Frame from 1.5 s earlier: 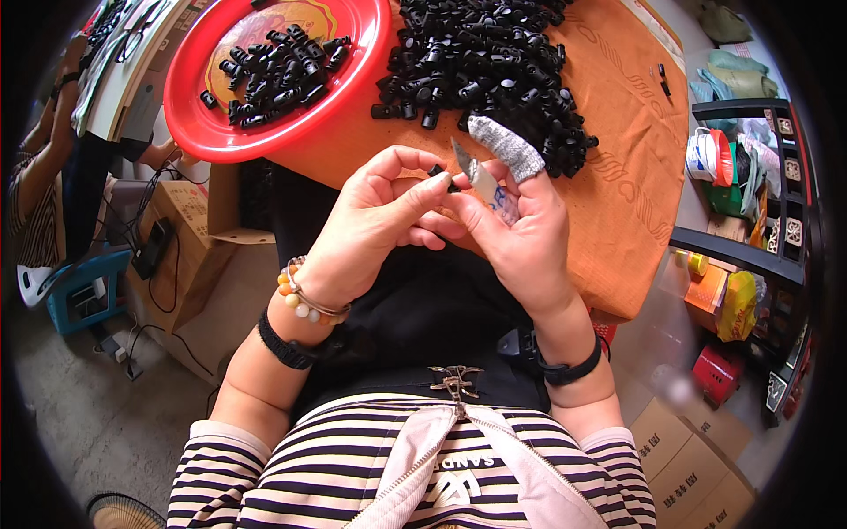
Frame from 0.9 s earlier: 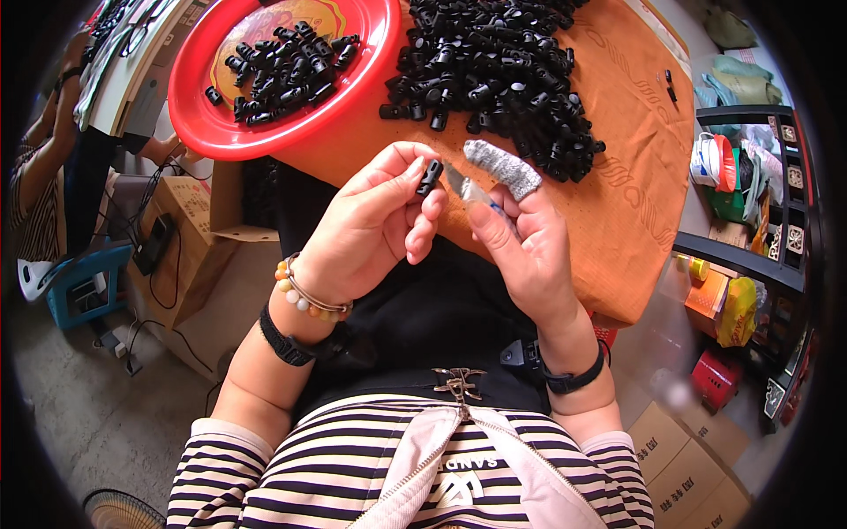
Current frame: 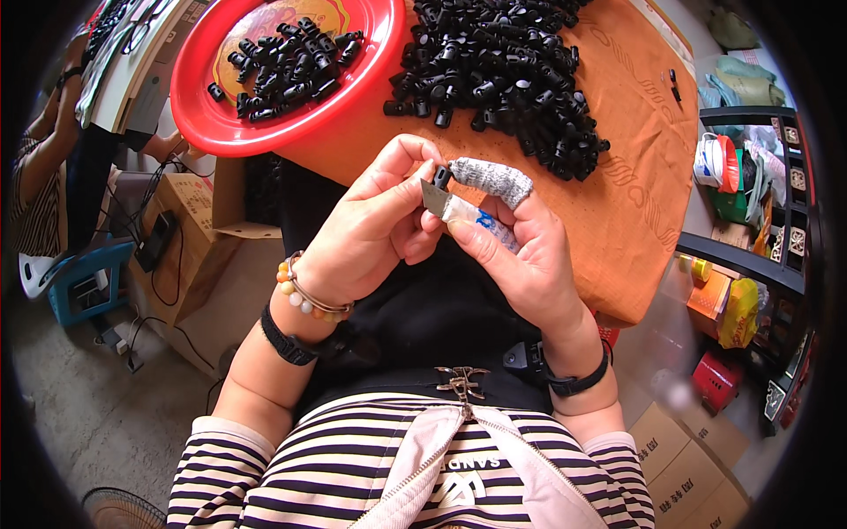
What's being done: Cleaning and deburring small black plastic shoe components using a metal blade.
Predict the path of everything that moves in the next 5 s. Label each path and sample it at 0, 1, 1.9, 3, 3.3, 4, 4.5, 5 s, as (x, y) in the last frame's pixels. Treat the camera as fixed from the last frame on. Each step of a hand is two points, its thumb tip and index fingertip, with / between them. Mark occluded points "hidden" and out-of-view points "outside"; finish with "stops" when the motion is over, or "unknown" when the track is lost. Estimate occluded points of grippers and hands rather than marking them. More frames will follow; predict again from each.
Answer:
metal blade with taped handle: (463, 214) (485, 183) (463, 213) (474, 160) (523, 151) (495, 138) (559, 130) (603, 127)
small black plastic part: (439, 180) (437, 185) (441, 180) (442, 201) (348, 111) hidden hidden hidden
left hand: (426, 167)/(438, 159) (426, 166)/(441, 169) (426, 167)/(436, 166) (436, 170)/(452, 176) (323, 111)/(345, 92) (408, 155)/(429, 138) (421, 169)/(437, 150) (441, 183)/(455, 167)
right hand: (465, 224)/(461, 175) (494, 201)/(492, 154) (467, 227)/(461, 180) (458, 171)/(460, 128) (495, 155)/(509, 116) (488, 142)/(499, 105) (627, 131)/(622, 123) (603, 145)/(609, 125)

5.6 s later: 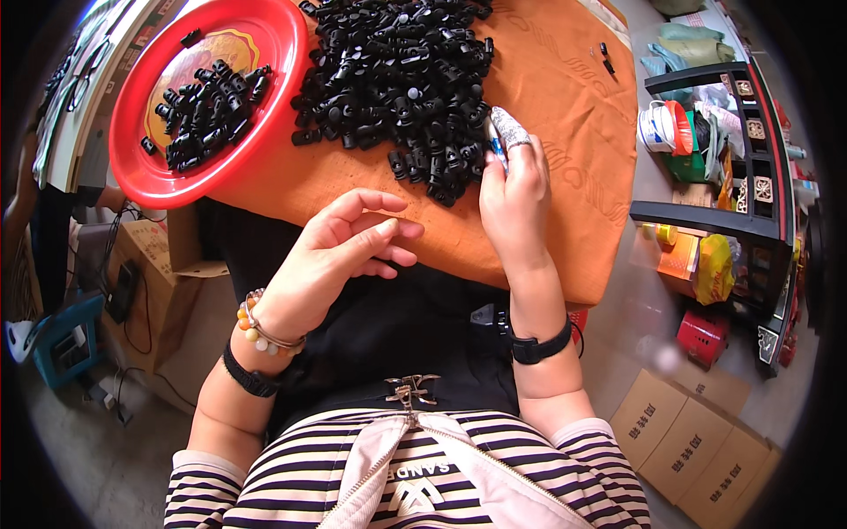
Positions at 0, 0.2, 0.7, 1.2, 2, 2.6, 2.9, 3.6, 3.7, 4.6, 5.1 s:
metal blade with taped handle: (496, 140) (504, 140) (505, 188) (457, 232) (440, 216) (424, 218) (398, 243) (397, 242) (396, 242) (390, 240) (428, 203)
small black plastic part: hidden hidden (492, 190) (432, 232) (405, 234) (369, 217) stops
left hand: (384, 225)/(401, 206) (380, 223)/(397, 206) (381, 225)/(396, 210) (401, 233)/(414, 215) (391, 232)/(422, 212) (351, 207)/(378, 189) (341, 201)/(370, 194) (345, 209)/(371, 196) (348, 211)/(373, 192) (350, 217)/(372, 197) (346, 210)/(374, 195)
right hand: (496, 155)/(500, 128) (515, 158)/(517, 128) (488, 198)/(515, 147) (430, 246)/(448, 175) (414, 231)/(418, 167) (428, 240)/(415, 181) (402, 257)/(398, 205) (398, 258)/(395, 210) (397, 259)/(392, 212) (400, 255)/(385, 220) (429, 220)/(418, 177)

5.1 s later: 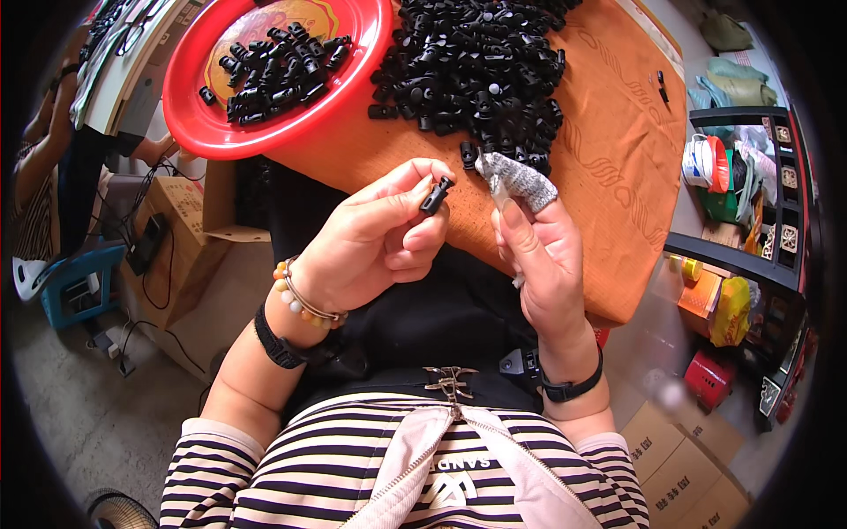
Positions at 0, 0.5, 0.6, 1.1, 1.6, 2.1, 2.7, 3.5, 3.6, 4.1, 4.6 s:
metal blade with taped handle: (500, 194) (500, 182) (482, 194) (456, 223) (455, 225) (473, 204) (472, 178) (559, 185) (553, 179) (562, 188) (493, 215)
small black plastic part: (435, 196) (443, 202) (436, 194) (433, 188) (434, 192) (427, 193) (440, 214) hidden hidden hidden hidden
left hand: (421, 187)/(448, 178) (427, 192)/(450, 183) (422, 185)/(445, 170) (421, 189)/(438, 162) (413, 181)/(433, 175) (415, 185)/(438, 167) (431, 198)/(456, 185) (264, 101)/(287, 60) (304, 119)/(339, 82) (450, 207)/(466, 188) (441, 192)/(470, 183)
right hand: (502, 211)/(492, 168) (482, 192)/(487, 147) (478, 207)/(481, 160) (451, 237)/(454, 194) (453, 240)/(451, 199) (477, 224)/(463, 185) (450, 199)/(461, 143) (541, 186)/(577, 146) (536, 180)/(571, 142) (540, 192)/(575, 148) (465, 232)/(495, 149)

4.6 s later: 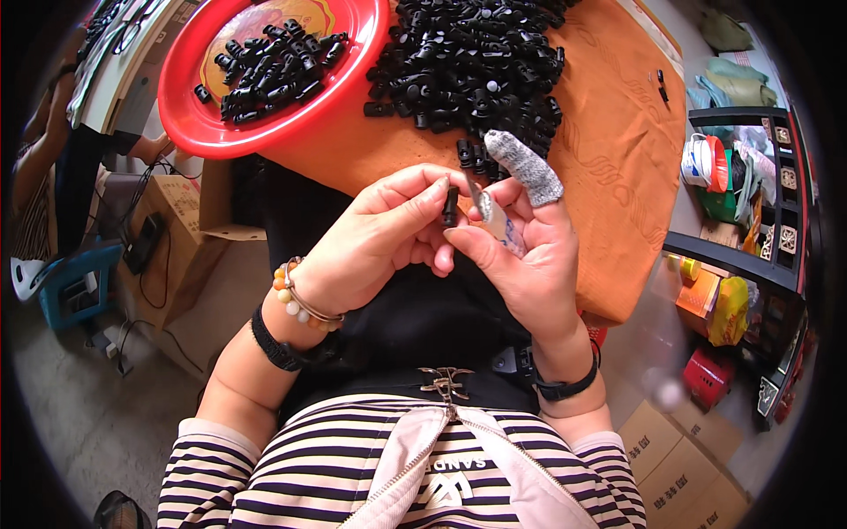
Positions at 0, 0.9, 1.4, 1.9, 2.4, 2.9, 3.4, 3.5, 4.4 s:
metal blade with taped handle: (491, 214) (500, 198) (464, 206) (452, 220) (451, 224) (449, 223) (479, 193) (470, 185) (548, 183)
small black plastic part: (450, 208) (459, 215) (425, 193) (431, 188) (431, 191) (429, 191) (432, 203) (434, 204) (344, 127)
left hand: (439, 191)/(468, 182) (446, 198)/(465, 196) (409, 172)/(432, 181) (416, 169)/(433, 178) (415, 174)/(431, 177) (416, 179)/(431, 173) (421, 181)/(437, 193) (424, 181)/(440, 193) (318, 115)/(353, 103)
right hand: (462, 231)/(493, 147) (476, 209)/(489, 149) (465, 227)/(470, 170) (450, 235)/(456, 183) (452, 239)/(454, 189) (450, 239)/(450, 191) (480, 209)/(475, 157) (476, 204)/(477, 146) (518, 182)/(530, 143)

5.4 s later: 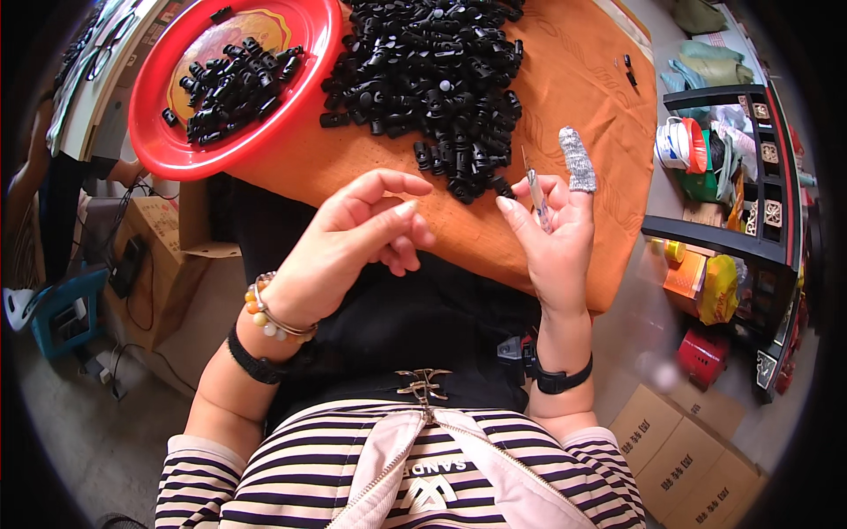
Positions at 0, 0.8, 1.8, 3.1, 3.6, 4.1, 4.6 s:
metal blade with taped handle: (536, 193) (465, 193) (410, 225) (427, 180) (409, 174) (398, 219) (396, 222)
small black plastic part: (504, 190) (398, 195) (387, 192) (388, 208) (387, 220) (377, 189) (375, 192)
left hand: (408, 206)/(424, 191) (382, 170)/(405, 170) (371, 171)/(387, 173) (376, 180)/(391, 197) (385, 182)/(400, 192) (357, 168)/(377, 173) (362, 178)/(373, 175)
right hand: (511, 202)/(549, 151) (436, 215)/(449, 151) (406, 238)/(414, 186) (430, 202)/(434, 140) (394, 195)/(401, 141) (396, 232)/(400, 179) (396, 236)/(397, 183)

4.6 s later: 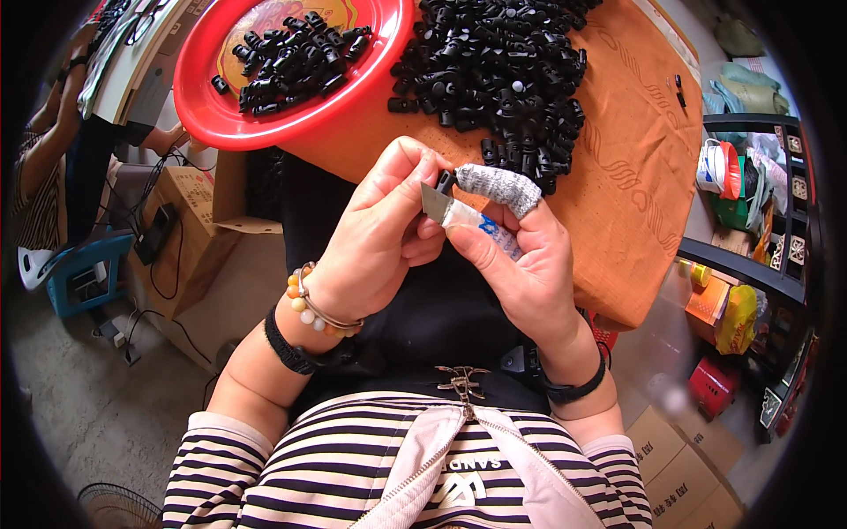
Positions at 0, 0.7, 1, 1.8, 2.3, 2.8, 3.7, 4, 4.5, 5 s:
metal blade with taped handle: (462, 217) (470, 209) (489, 173) (500, 155) (595, 181) (567, 170) (536, 206) (518, 197) (472, 225) (470, 225)
small black plastic part: (443, 184) (437, 199) (443, 197) (453, 200) (305, 87) hidden hidden hidden hidden hidden
small black plastic part: hidden hidden hidden hidden hidden hidden (479, 200) (450, 190) stops
left hand: (430, 168)/(442, 166) (427, 169)/(442, 168) (434, 172)/(447, 186) (442, 175)/(458, 187) (277, 87)/(308, 66) (292, 100)/(326, 61) (462, 184)/(492, 181) (438, 157)/(474, 170) (431, 162)/(455, 165) (434, 166)/(455, 169)
right hand: (461, 232)/(465, 178) (469, 229)/(468, 186) (497, 194)/(498, 137) (480, 167)/(489, 121) (579, 186)/(593, 152) (543, 176)/(582, 141) (513, 214)/(526, 152) (517, 220)/(525, 158) (470, 245)/(482, 181) (470, 244)/(482, 185)

